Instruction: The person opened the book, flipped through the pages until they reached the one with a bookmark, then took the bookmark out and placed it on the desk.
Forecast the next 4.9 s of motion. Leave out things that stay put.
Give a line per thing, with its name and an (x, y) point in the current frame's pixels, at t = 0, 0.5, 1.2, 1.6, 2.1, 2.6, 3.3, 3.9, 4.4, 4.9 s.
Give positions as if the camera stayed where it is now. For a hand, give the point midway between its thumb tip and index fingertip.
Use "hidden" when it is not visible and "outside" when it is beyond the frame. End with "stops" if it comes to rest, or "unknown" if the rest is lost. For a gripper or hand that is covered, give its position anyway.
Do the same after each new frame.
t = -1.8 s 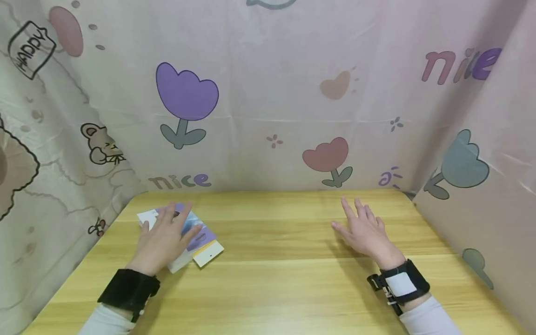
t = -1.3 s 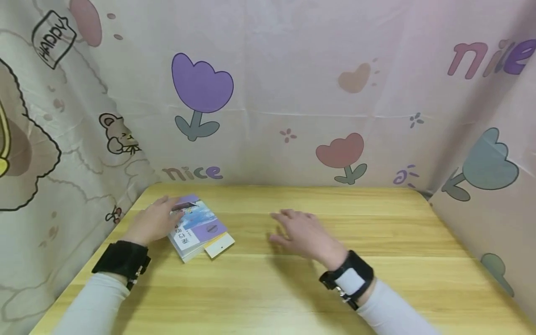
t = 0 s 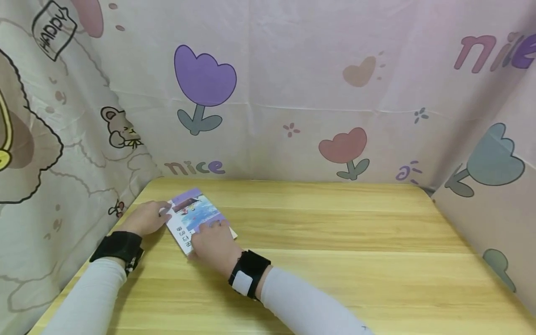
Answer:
purple and white paperback book: (193, 218) (195, 219) (208, 219) (218, 220) (238, 227) (257, 232) (269, 237) (275, 238) stops
left hand: (161, 212) (162, 214) (170, 217) (179, 219) (196, 228) (214, 237) (229, 248) (239, 263) (240, 252) (246, 260)
right hand: (186, 255) (184, 255) (202, 255) (217, 254) (245, 256) (272, 258) (297, 253) (303, 236) (301, 234) (296, 234)

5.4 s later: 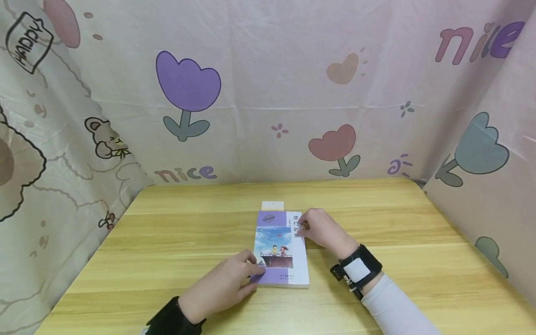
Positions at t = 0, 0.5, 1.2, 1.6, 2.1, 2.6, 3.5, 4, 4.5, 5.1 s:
purple and white paperback book: (279, 246) (284, 247) (294, 240) (296, 239) (298, 238) (297, 237) (296, 238) (296, 238) stops
left hand: (257, 284) (262, 288) (274, 280) (277, 278) (278, 276) (276, 267) (273, 255) (272, 252) (269, 246) (264, 230)
right hand: (293, 233) (297, 235) (308, 231) (312, 229) (312, 226) (311, 218) (301, 208) (299, 205) (295, 211) (278, 223)

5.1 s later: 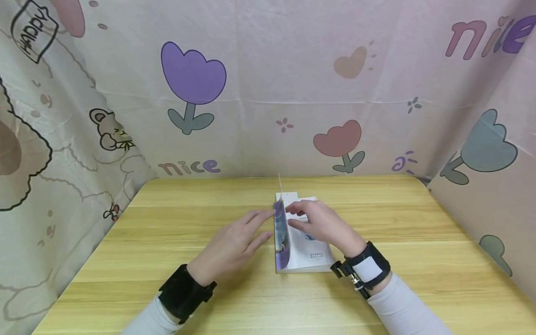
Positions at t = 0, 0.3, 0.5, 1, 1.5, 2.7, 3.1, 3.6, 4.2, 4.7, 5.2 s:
purple and white paperback book: (297, 236) (294, 237) (290, 237) (283, 234) stops
left hand: (268, 225) (262, 219) (259, 216) (252, 221) (245, 228) (248, 241) (248, 243) stops
right hand: (282, 218) (274, 224) (270, 227) (266, 236) (264, 246) (317, 227) (322, 229) (320, 228) (313, 222) (301, 226) (287, 228)

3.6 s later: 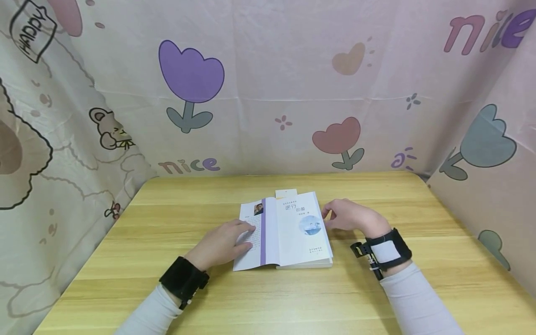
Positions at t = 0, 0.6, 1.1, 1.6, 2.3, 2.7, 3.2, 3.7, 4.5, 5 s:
left hand: (247, 240) (247, 240) (246, 240) (244, 241) (242, 242) (238, 241) (230, 228) (232, 216) (246, 236) (248, 241)
right hand: (319, 225) (312, 219) (300, 223) (286, 225) (275, 228) (272, 232) (269, 237) (265, 240) (265, 248) (266, 250)

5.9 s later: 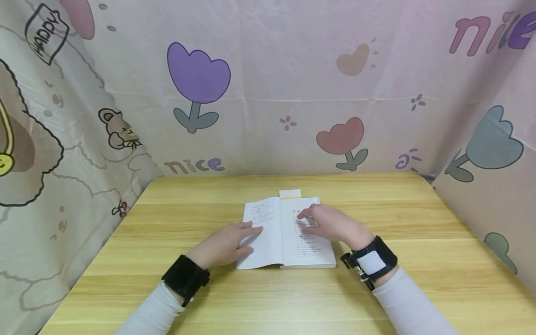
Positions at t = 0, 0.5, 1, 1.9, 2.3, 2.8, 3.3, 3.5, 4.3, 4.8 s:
right hand: (295, 228) (321, 227) (320, 230) (319, 217) (319, 219) (309, 219) (297, 224) (294, 226) (283, 233) (280, 235)

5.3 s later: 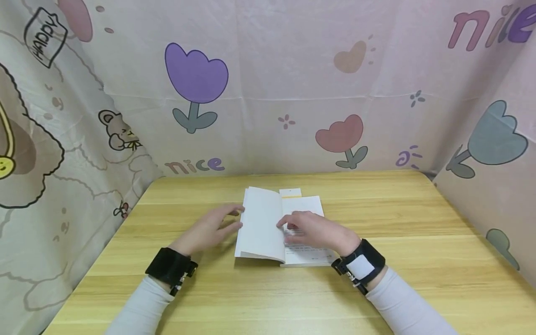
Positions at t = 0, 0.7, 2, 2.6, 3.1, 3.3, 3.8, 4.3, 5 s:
left hand: (237, 219) (243, 224) (250, 242) stops
right hand: (276, 237) (273, 239) (273, 233) (296, 225) (318, 228) (319, 228) (319, 230) (318, 225) (317, 215)

